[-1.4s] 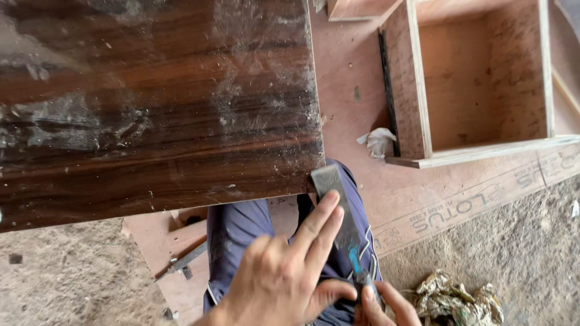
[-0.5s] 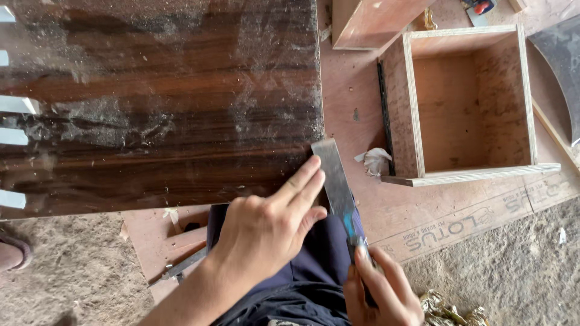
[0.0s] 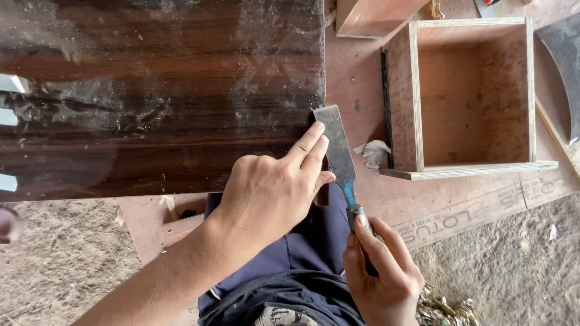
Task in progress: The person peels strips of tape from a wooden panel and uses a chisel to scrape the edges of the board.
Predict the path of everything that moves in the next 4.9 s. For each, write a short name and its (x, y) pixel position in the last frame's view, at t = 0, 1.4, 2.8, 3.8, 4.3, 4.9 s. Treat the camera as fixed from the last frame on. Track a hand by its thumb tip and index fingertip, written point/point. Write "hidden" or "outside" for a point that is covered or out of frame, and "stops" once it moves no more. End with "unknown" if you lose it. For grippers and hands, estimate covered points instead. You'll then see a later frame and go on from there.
wide chisel with blue neck: (349, 188) (351, 190) (353, 194) (348, 168) (350, 172) (344, 130)
left hand: (335, 187)/(319, 150) (334, 185)/(320, 153) (333, 172)/(318, 142) (331, 155)/(315, 126) (328, 154)/(314, 127) (332, 118)/(315, 90)
right hand: (357, 251)/(363, 234) (362, 248)/(368, 231) (361, 235)/(367, 217) (358, 220)/(364, 202) (358, 211)/(363, 193) (353, 189)/(359, 169)

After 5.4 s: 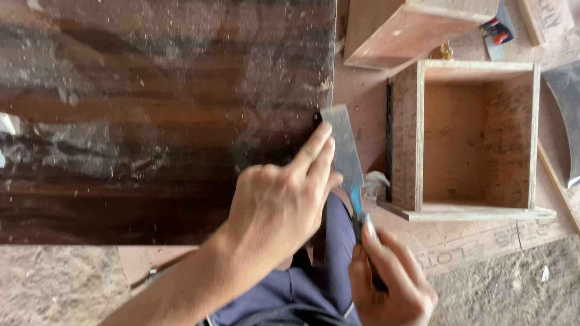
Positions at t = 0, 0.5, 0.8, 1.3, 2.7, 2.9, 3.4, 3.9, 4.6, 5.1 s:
wide chisel with blue neck: (355, 195) (351, 177) (349, 176) (345, 142) (355, 187) (352, 181) (349, 140) (348, 128) (346, 70) (343, 34)
left hand: (338, 169)/(324, 137) (334, 153)/(318, 123) (333, 142)/(319, 113) (333, 117)/(318, 87) outside outside outside outside outside outside
right hand: (363, 236)/(369, 218) (357, 220)/(364, 198) (358, 215)/(364, 196) (349, 189)/(357, 168) (363, 229)/(375, 210) (356, 232)/(364, 210) (353, 187)/(361, 166) (347, 164)/(356, 146) (348, 105)/(355, 84) (347, 84)/(354, 61)

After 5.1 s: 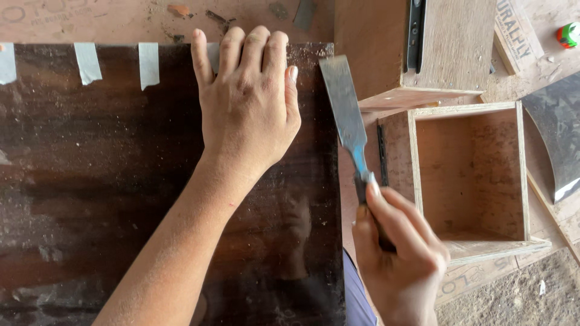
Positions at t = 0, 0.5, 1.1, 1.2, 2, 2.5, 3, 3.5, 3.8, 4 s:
wide chisel with blue neck: (358, 156) (359, 165) (361, 168) (358, 142) (364, 130) (486, 261) outside outside outside outside
left hand: (291, 72)/(279, 39) (292, 68)/(279, 36) (289, 68)/(278, 35) (291, 69)/(280, 35) (295, 68)/(283, 35) (390, 255)/(394, 173) outside outside outside outside
right hand: (368, 210)/(374, 188) (372, 224)/(379, 205) (369, 209)/(373, 187) (370, 207)/(374, 187) (373, 176)/(383, 149) (464, 307)/(488, 292) outside outside outside outside

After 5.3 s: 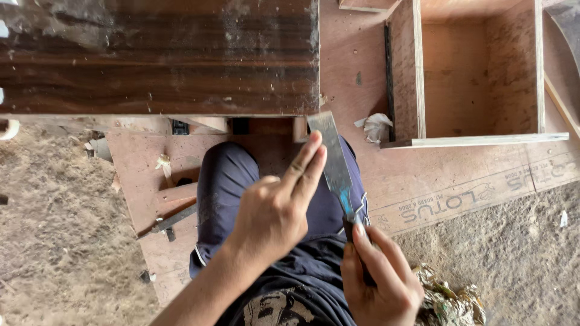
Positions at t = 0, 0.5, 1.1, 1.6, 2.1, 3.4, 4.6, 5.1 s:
wide chisel with blue neck: (344, 197) (346, 202) (352, 153) (411, 170) (378, 186) (393, 160) (433, 146) (438, 155)
left hand: (293, 182)/(323, 144) (295, 180)/(321, 143) (289, 139)/(303, 102) (323, 206)/(315, 175) (318, 134)/(297, 141) (189, 158)/(165, 109) (16, 107)/(7, 114) (18, 107)/(13, 119)
right hand: (353, 242)/(361, 225) (355, 240)/(362, 222) (365, 202)/(377, 182) (407, 218)/(426, 199) (387, 232)/(402, 212) (387, 190)/(409, 170) (423, 195)/(472, 173) (427, 200)/(472, 180)

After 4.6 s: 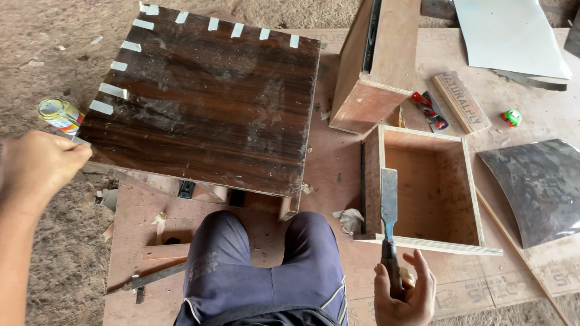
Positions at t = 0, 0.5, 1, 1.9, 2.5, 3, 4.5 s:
wide chisel with blue neck: (389, 228) (393, 237) (394, 235) (367, 232) (389, 246) (304, 247) (141, 228)
short masking tape strip: (81, 141) (78, 139) (78, 135) (107, 132) hidden hidden hidden
left hand: (87, 148)/(76, 151) (82, 148)/(73, 156) (81, 142)/(75, 145) (109, 141)/(101, 155) (19, 176)/(16, 190) (227, 306)/(239, 307) (144, 278)/(135, 280)
right hand: (382, 269)/(417, 254) (385, 275)/(419, 261) (388, 278)/(424, 263) (363, 274)/(400, 258) (386, 285)/(416, 275) (333, 302)/(386, 240) (201, 245)/(181, 197)

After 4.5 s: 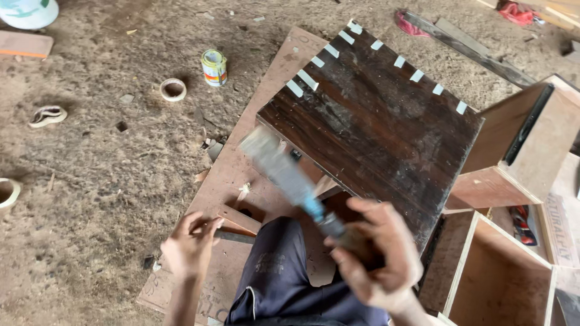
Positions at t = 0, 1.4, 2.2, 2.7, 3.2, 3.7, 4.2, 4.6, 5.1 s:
wide chisel with blue neck: (310, 205) (428, 90) (419, 90) (417, 92) stops
long masking tape strip: (308, 80) (308, 80) (306, 82) (314, 84) (317, 76) (314, 79) (316, 87) (281, 89) (246, 90)
left hand: (211, 224)/(202, 221) (211, 86)/(215, 68) (282, 81)/(277, 84) (294, 87)/(288, 87) (291, 78)/(290, 78) (290, 83)/(285, 81) (296, 86)/(295, 87) (278, 91)/(279, 78) (227, 83)/(224, 83)
right hand: (349, 248)/(381, 206) (391, 117)/(397, 116) stops

